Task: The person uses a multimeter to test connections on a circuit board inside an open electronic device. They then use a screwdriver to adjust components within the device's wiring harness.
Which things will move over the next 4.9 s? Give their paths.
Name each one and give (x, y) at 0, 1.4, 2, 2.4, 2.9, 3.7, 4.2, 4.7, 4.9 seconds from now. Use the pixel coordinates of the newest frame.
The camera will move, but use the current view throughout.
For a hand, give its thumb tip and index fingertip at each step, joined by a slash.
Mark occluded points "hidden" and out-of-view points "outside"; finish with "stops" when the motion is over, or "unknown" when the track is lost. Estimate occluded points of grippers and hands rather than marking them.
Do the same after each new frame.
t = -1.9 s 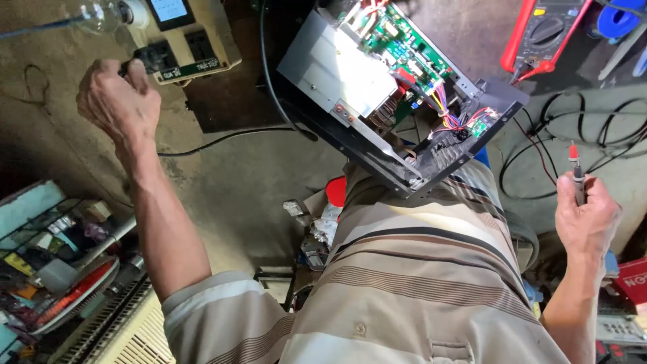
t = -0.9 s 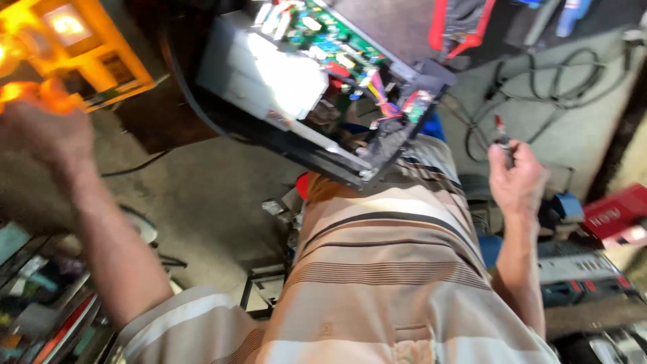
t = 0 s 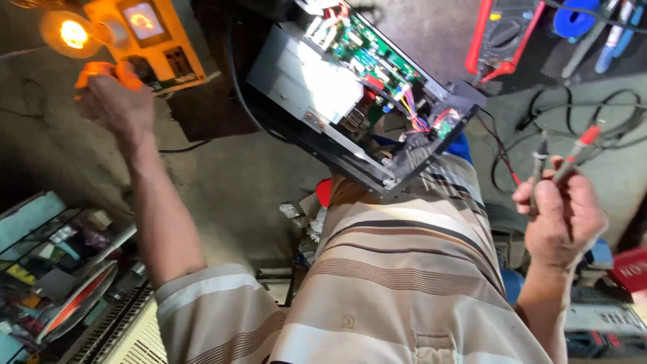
red multimeter probe: (572, 158) (468, 108) (474, 91) (441, 87) (436, 88) (430, 88) (425, 88) (420, 84) (420, 84)
black multimeter probe: (538, 174) (377, 133) (353, 162) (385, 135) (391, 125) (394, 118) stops
left hand: (122, 65)/(125, 80) (380, 143)/(379, 122) (353, 175)/(349, 164) (391, 144)/(383, 131) (395, 136)/(389, 117) (398, 128)/(393, 110) stops
right hand: (546, 181)/(546, 164) (460, 122)/(462, 105) (492, 108)/(483, 95) (444, 101)/(453, 90) (437, 91)/(438, 89) (429, 91)/(434, 86) (425, 93)/(431, 85) (420, 82)/(427, 79) (421, 81)/(426, 81)

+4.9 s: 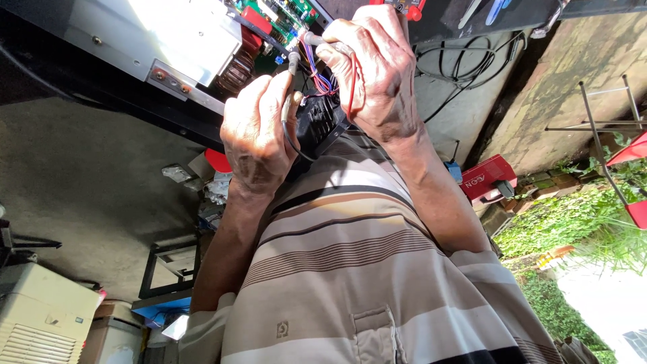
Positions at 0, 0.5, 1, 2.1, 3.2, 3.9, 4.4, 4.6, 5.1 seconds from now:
right hand: (324, 40)/(330, 38) (326, 44)/(330, 40) (323, 42)/(330, 45) (329, 40)/(326, 33) (323, 40)/(329, 33) (326, 42)/(329, 40) (324, 43)/(326, 38) (346, 72)/(323, 37) (317, 44)/(322, 35)

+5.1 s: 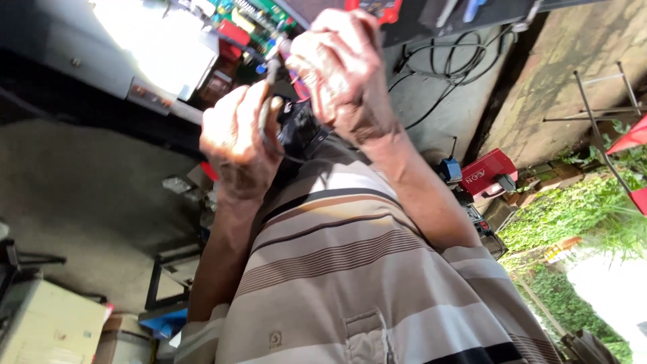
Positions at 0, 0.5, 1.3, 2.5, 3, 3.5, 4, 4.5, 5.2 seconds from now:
red multimeter probe: (288, 51) (291, 55) (290, 54) (290, 56) (295, 58) (298, 60) (303, 67) (301, 72) (296, 73)
right hand: (290, 55)/(295, 45) (299, 56)/(297, 55) (292, 55)/(297, 52) (280, 53)/(289, 50) (282, 56)/(291, 53) (286, 61)/(297, 49) (297, 68)/(298, 61) (296, 76)/(294, 67) (292, 72)/(293, 67)

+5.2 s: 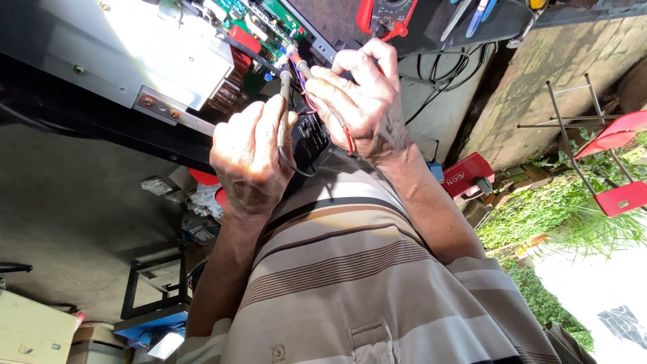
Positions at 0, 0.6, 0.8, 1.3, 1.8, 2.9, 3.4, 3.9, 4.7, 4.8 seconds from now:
black multimeter probe: (283, 105) (282, 106) (283, 105) (288, 102) (286, 105) (287, 103) (297, 104) (300, 104) (292, 104) (293, 105)
left hand: (295, 121)/(277, 96) (294, 120)/(277, 97) (295, 120)/(278, 97) (297, 120)/(281, 95) (295, 119)/(281, 97) (297, 119)/(280, 98) (303, 121)/(291, 98) (308, 117)/(294, 95) (301, 120)/(286, 96) (302, 119)/(285, 97)
right hand: (312, 85)/(311, 80) (312, 84)/(314, 82) (315, 76)/(314, 80) (312, 72)/(316, 72) (310, 70)/(315, 73) (313, 70)/(317, 72) (318, 65)/(319, 74) (319, 74)/(317, 76) stops

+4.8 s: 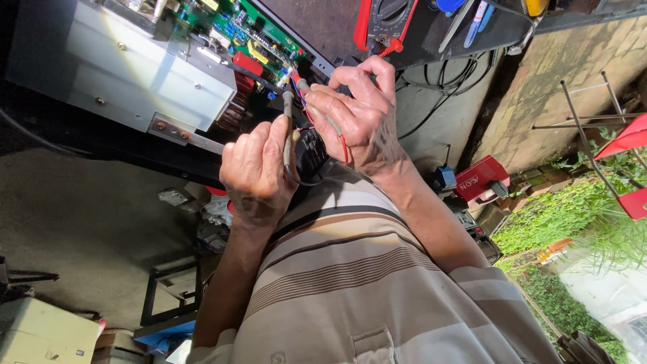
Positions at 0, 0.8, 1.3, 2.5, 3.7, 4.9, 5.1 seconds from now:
right hand: (310, 93)/(311, 94) (309, 95)/(310, 95) (312, 94)/(314, 97) (315, 93)/(316, 93) (315, 96)/(312, 100) (323, 98)/(317, 103) (323, 96)/(321, 98)

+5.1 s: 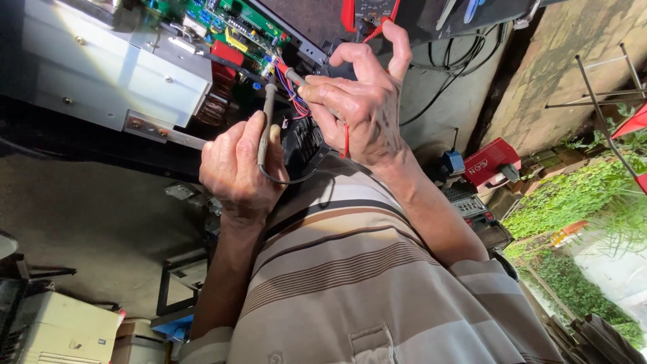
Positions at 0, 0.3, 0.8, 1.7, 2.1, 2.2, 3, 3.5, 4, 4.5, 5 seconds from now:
red multimeter probe: (304, 85) (304, 87) (299, 87) (294, 85) (296, 82) (297, 83) (286, 86) (288, 89) (292, 87) (294, 86) (385, 78)
left hand: (275, 132)/(258, 112) (275, 134)/(256, 115) (266, 135)/(251, 114) (277, 132)/(260, 110) (278, 128)/(262, 106) (278, 125)/(264, 107) (268, 136)/(261, 107) (262, 138)/(257, 113) (281, 131)/(264, 111) (282, 131)/(263, 109) (286, 135)/(271, 114)
right hand: (306, 85)/(303, 88) (297, 83)/(299, 87) (293, 83)/(293, 90) (296, 82)/(296, 90) (298, 83)/(297, 90) (299, 82)/(297, 91) (293, 84)/(291, 94) (296, 87)/(289, 96) (294, 89)/(290, 90) (293, 89)/(292, 92) (375, 108)/(371, 99)

